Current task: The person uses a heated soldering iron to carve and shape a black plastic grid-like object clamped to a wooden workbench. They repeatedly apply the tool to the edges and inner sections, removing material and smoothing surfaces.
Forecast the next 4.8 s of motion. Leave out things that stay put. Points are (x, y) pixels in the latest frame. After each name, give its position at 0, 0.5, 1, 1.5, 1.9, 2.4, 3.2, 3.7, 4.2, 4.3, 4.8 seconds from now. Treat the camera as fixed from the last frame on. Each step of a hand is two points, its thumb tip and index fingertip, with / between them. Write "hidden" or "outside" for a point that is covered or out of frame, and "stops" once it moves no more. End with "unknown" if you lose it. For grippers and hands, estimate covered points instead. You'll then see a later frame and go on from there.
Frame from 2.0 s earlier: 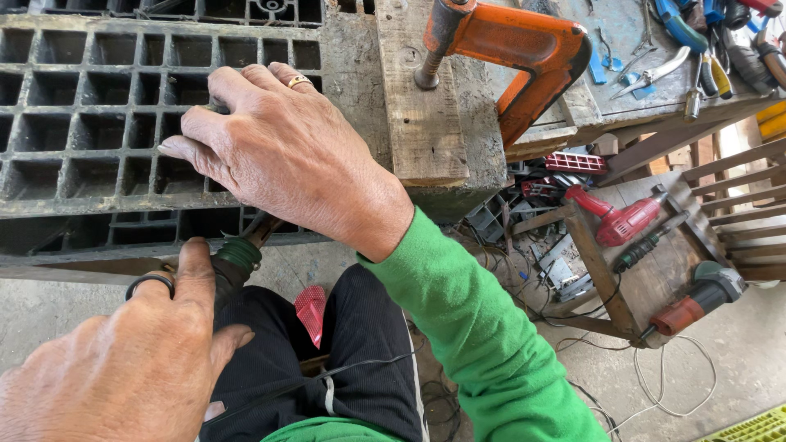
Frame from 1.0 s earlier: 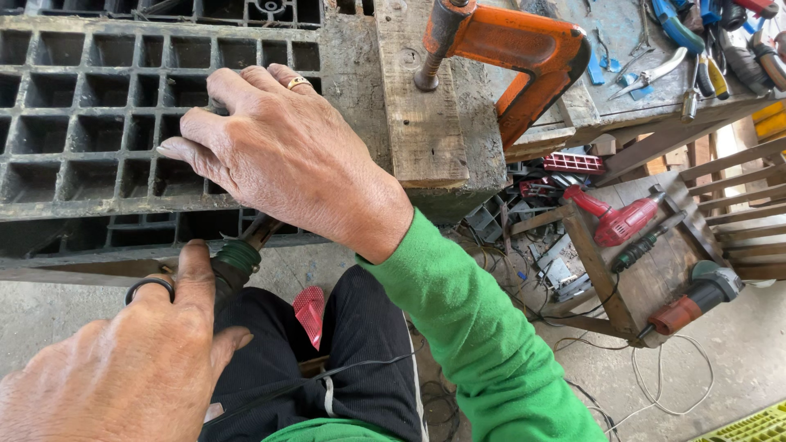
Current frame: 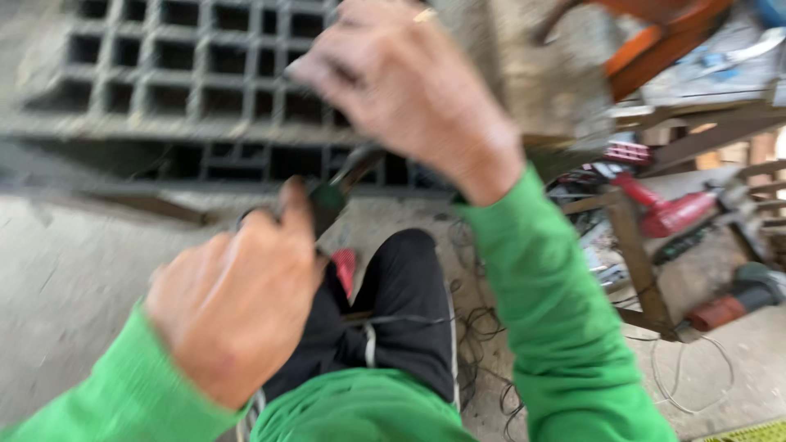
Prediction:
soldering iron with green and black handle: (325, 203) (296, 216) (324, 205) (324, 200) (313, 196) (302, 195) (300, 199) (315, 207) (356, 194) (346, 204) (350, 196)
left hand: (316, 275)/(288, 198) (276, 275)/(262, 202) (287, 255)/(279, 190) (326, 274)/(272, 179) (318, 279)/(258, 169) (310, 277)/(248, 172) (305, 282)/(256, 174) (332, 278)/(285, 188) (325, 270)/(322, 259) (329, 262)/(324, 250) (332, 271)/(332, 244)

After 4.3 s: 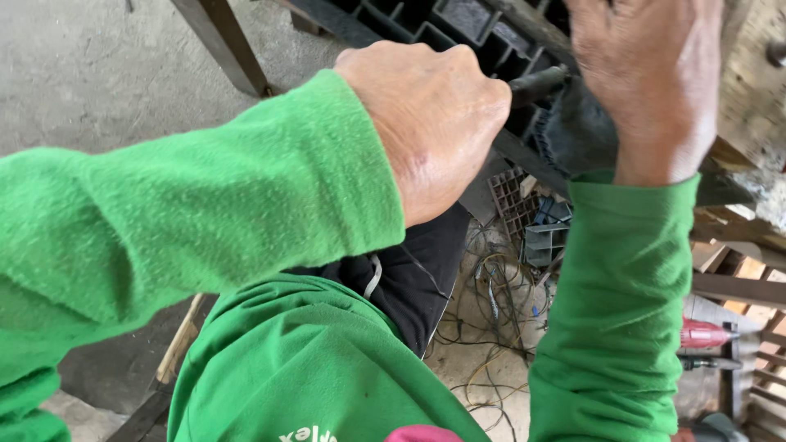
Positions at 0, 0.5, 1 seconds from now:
soldering iron with green and black handle: (518, 90) (535, 80) (523, 90)
left hand: (460, 141)/(455, 129) (459, 151)/(470, 126) (461, 150)/(451, 156)
right hand: outside/(602, 16) (619, 6)/(626, 14) outside

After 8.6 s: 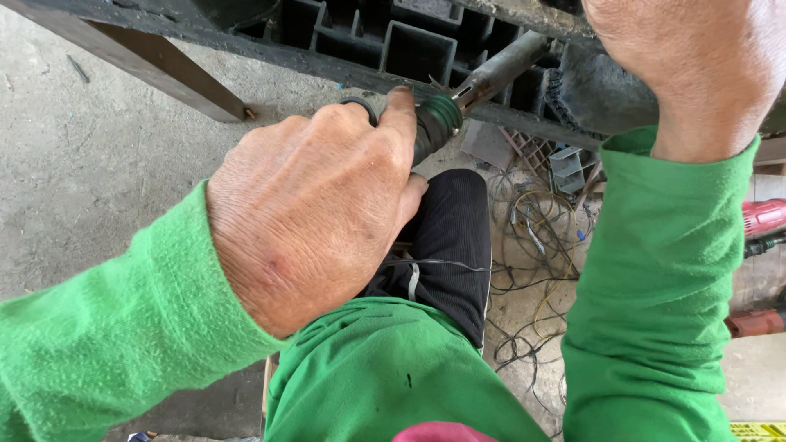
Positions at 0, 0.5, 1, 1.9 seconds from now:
soldering iron with green and black handle: (438, 118) (450, 135) (525, 107) (539, 160)
left hand: (419, 196)/(392, 100) (399, 191)/(399, 119) (474, 178)/(464, 116) (512, 253)/(494, 226)

